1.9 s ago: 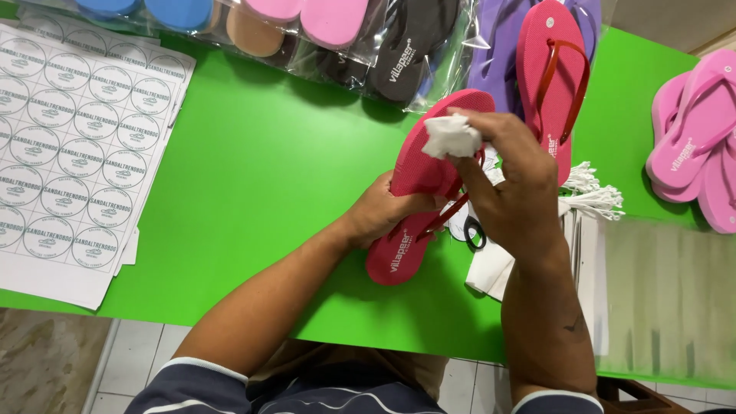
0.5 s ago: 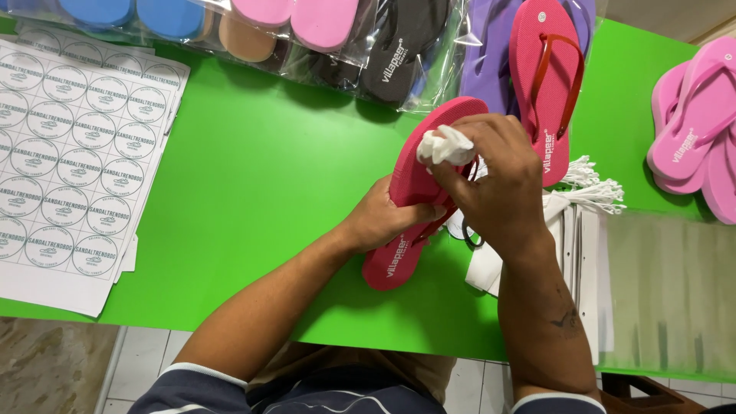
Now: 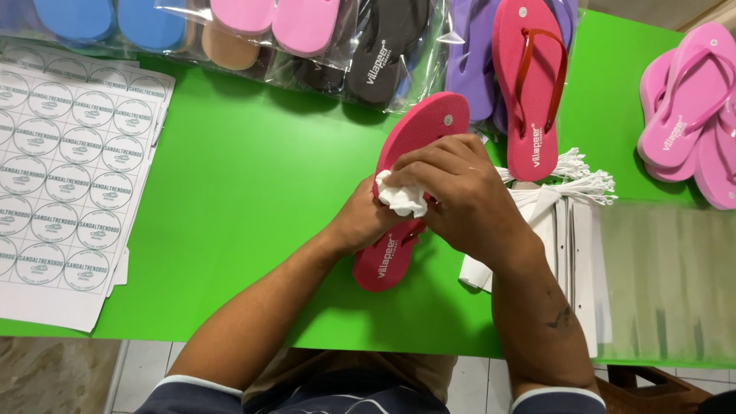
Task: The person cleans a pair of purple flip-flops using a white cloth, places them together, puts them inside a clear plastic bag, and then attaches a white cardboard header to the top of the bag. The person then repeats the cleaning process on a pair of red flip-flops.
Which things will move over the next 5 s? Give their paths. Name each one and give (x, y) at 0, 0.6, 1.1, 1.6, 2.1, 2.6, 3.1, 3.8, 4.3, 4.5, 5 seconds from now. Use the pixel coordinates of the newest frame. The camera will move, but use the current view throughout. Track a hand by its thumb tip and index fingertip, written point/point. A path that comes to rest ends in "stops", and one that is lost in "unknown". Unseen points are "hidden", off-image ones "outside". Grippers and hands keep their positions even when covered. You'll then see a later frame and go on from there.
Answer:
red flip-flop: (408, 190) (414, 192) (411, 188) (410, 186) (413, 187) (398, 168) (390, 169) (385, 162) (380, 157) (378, 156) (397, 171)
crumpled white cloth: (401, 194) (481, 121) (499, 112) (437, 157) (483, 114) (493, 115) (416, 161) (470, 122) (445, 134) (403, 160) (445, 127)
left hand: (422, 207)/(416, 200) (432, 214)/(425, 207) (420, 211)/(422, 200) (422, 211)/(420, 183) (428, 220)/(425, 183) (392, 155)/(417, 157) (370, 148)/(419, 140) (417, 175)/(411, 156) (404, 180)/(400, 167) (392, 177)/(389, 164) (403, 200)/(403, 187)
right hand: (405, 183)/(393, 180) (457, 116)/(477, 116) (468, 112)/(490, 107) (419, 150)/(428, 143) (456, 108)/(478, 102) (464, 116)/(483, 110) (399, 148)/(403, 148) (449, 122)/(463, 119) (421, 134)/(438, 128) (387, 153)/(395, 149) (428, 116)/(446, 119)

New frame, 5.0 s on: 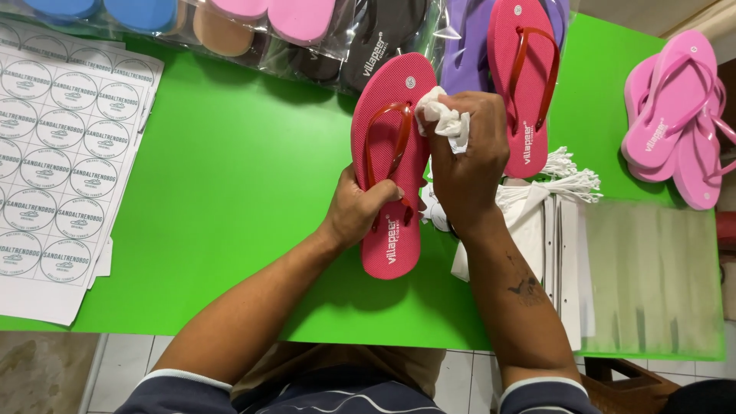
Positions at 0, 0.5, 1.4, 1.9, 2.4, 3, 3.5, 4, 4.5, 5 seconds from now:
red flip-flop: (392, 163) (371, 151) (399, 170) (402, 171) (348, 128) (301, 114) (290, 114) (278, 116) (331, 119) (374, 138)
crumpled white cloth: (444, 118) (410, 156) (462, 113) (485, 103) (393, 167) (359, 192) (376, 168) (372, 186) (404, 153) (445, 135)
left hand: (398, 192)/(398, 179) (391, 172)/(390, 155) (404, 196)/(414, 199) (410, 197)/(416, 197) (309, 119)/(354, 98) (254, 138)/(292, 107) (253, 128)/(269, 92) (250, 118)/(289, 87) (280, 107)/(338, 97) (417, 176)/(395, 150)
right hand: (428, 107)/(445, 110) (393, 153)/(398, 139) (444, 102)/(459, 93) (469, 94)/(484, 83) (372, 166)/(379, 151) (348, 186)/(342, 174) (365, 164)/(373, 157) (358, 183)/(360, 174) (380, 151)/(396, 143) (429, 129)/(432, 120)

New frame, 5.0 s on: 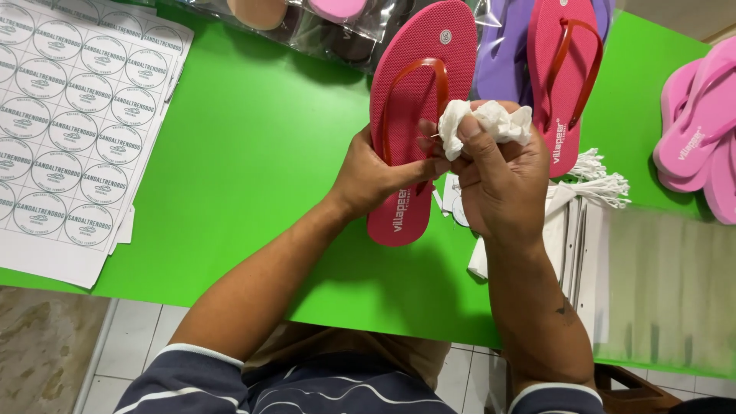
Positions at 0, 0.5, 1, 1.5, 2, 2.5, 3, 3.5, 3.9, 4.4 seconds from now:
red flip-flop: (412, 122) (408, 131) (416, 137) (421, 144) (420, 137) (413, 174) (411, 179) (368, 181) (351, 168) (351, 168)
red flip-flop: (561, 78) (561, 78) (561, 78) (561, 78) (561, 78) (561, 78) (561, 78) (561, 78) (561, 78) (590, 47)
crumpled white cloth: (483, 124) (442, 136) (483, 131) (484, 131) (511, 134) (521, 126) (509, 130) (411, 176) (498, 124) (579, 106)
left hand: (447, 166)/(425, 138) (416, 167)/(412, 146) (420, 180)/(420, 161) (424, 185)/(427, 170) (444, 162)/(433, 150) (402, 115)/(431, 131) (404, 120)/(410, 137) (317, 73)/(322, 50) (347, 94)/(344, 65) (391, 112)/(389, 86)
right hand: (467, 117)/(470, 108) (421, 128)/(437, 116) (467, 131)/(479, 117) (473, 131)/(482, 117) (505, 136)/(501, 124) (487, 102)/(484, 116) (463, 118)/(482, 119) (394, 153)/(401, 171) (462, 112)/(484, 101) (568, 84)/(583, 89)

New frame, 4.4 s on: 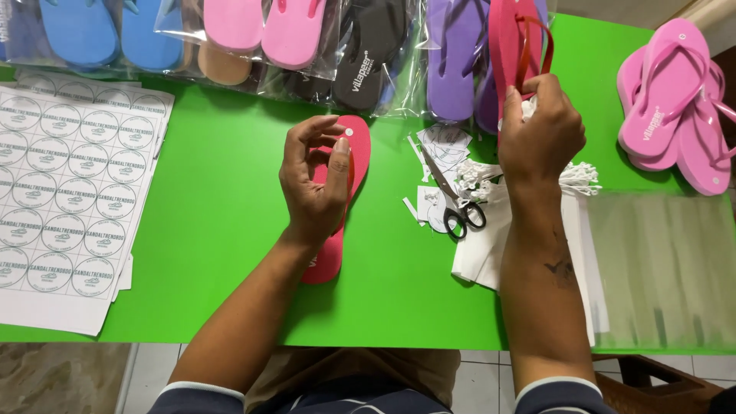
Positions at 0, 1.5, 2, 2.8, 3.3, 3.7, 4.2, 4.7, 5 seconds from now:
red flip-flop: (517, 58) (363, 181) (374, 194) (385, 198) (381, 200) (388, 204) (395, 206) (386, 197) (373, 180)
crumpled white cloth: (524, 109) (451, 149) (420, 130) (398, 151) (374, 174) (410, 136) (424, 128) (438, 129) (441, 139)
left hand: (342, 140)/(336, 119) (345, 129)/(356, 135) (365, 153)/(404, 152) (417, 202)/(418, 172) (412, 207)/(406, 183) (423, 215)/(421, 188) (430, 223)/(424, 189) (381, 174)/(398, 170) (356, 161)/(380, 147)
right hand: (510, 91)/(524, 94) (455, 147)/(433, 119) (411, 132)/(420, 106) (391, 171)/(400, 131) (381, 179)/(374, 159) (402, 149)/(413, 123) (409, 133)/(425, 114) (419, 132)/(436, 127) (420, 149)/(439, 142)

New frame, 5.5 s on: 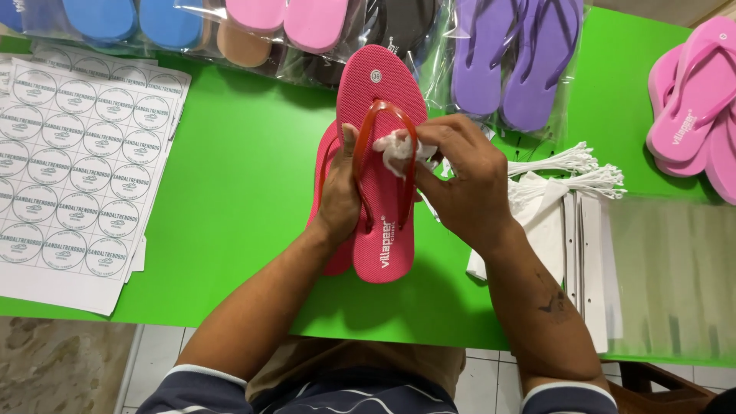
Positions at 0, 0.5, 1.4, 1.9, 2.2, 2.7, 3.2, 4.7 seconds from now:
red flip-flop: (383, 167) (388, 169) (399, 178) (383, 144) (386, 144) (390, 141) (385, 136) (320, 121)
crumpled white cloth: (401, 151) (423, 120) (459, 100) (439, 128) (402, 147) (409, 164) (402, 178) (376, 178)
left hand: (344, 127)/(398, 147) (350, 118)/(418, 141) (372, 132)/(429, 154) (343, 120)/(411, 119) (351, 130)/(418, 139) (358, 134)/(414, 140) (353, 131)/(400, 148) (265, 114)/(328, 90)
right hand: (402, 150)/(409, 135) (421, 129)/(432, 100) (444, 103)/(466, 107) (436, 139)/(457, 107) (394, 154)/(409, 140) (401, 153)/(408, 140) (401, 180)/(396, 155) (370, 189)/(375, 171)

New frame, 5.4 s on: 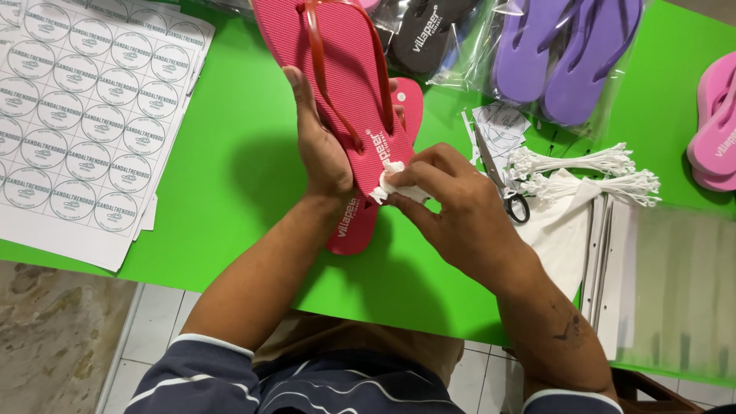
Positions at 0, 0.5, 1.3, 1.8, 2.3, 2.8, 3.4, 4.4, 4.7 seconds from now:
red flip-flop: (347, 86) (376, 101) (421, 127) (412, 119) (439, 145) (428, 138) (443, 154) (422, 134) (425, 136)
crumpled white cloth: (397, 185) (455, 142) (465, 122) (438, 152) (532, 103) (484, 133) (556, 104) (465, 145) (468, 167)
left hand: (290, 76)/(375, 72) (332, 84)/(385, 73) (426, 157)/(433, 127) (410, 153)/(408, 141) (425, 181)/(444, 100) (417, 168)/(437, 148) (428, 188)/(453, 167) (413, 162)/(423, 160) (415, 163)/(421, 167)
right hand: (390, 199)/(393, 180) (436, 151)/(439, 106) (447, 123)/(463, 92) (431, 160)/(426, 140) (501, 99)/(531, 89) (458, 142)/(480, 124) (532, 96)/(556, 89) (447, 156)/(461, 134) (452, 179)/(461, 156)

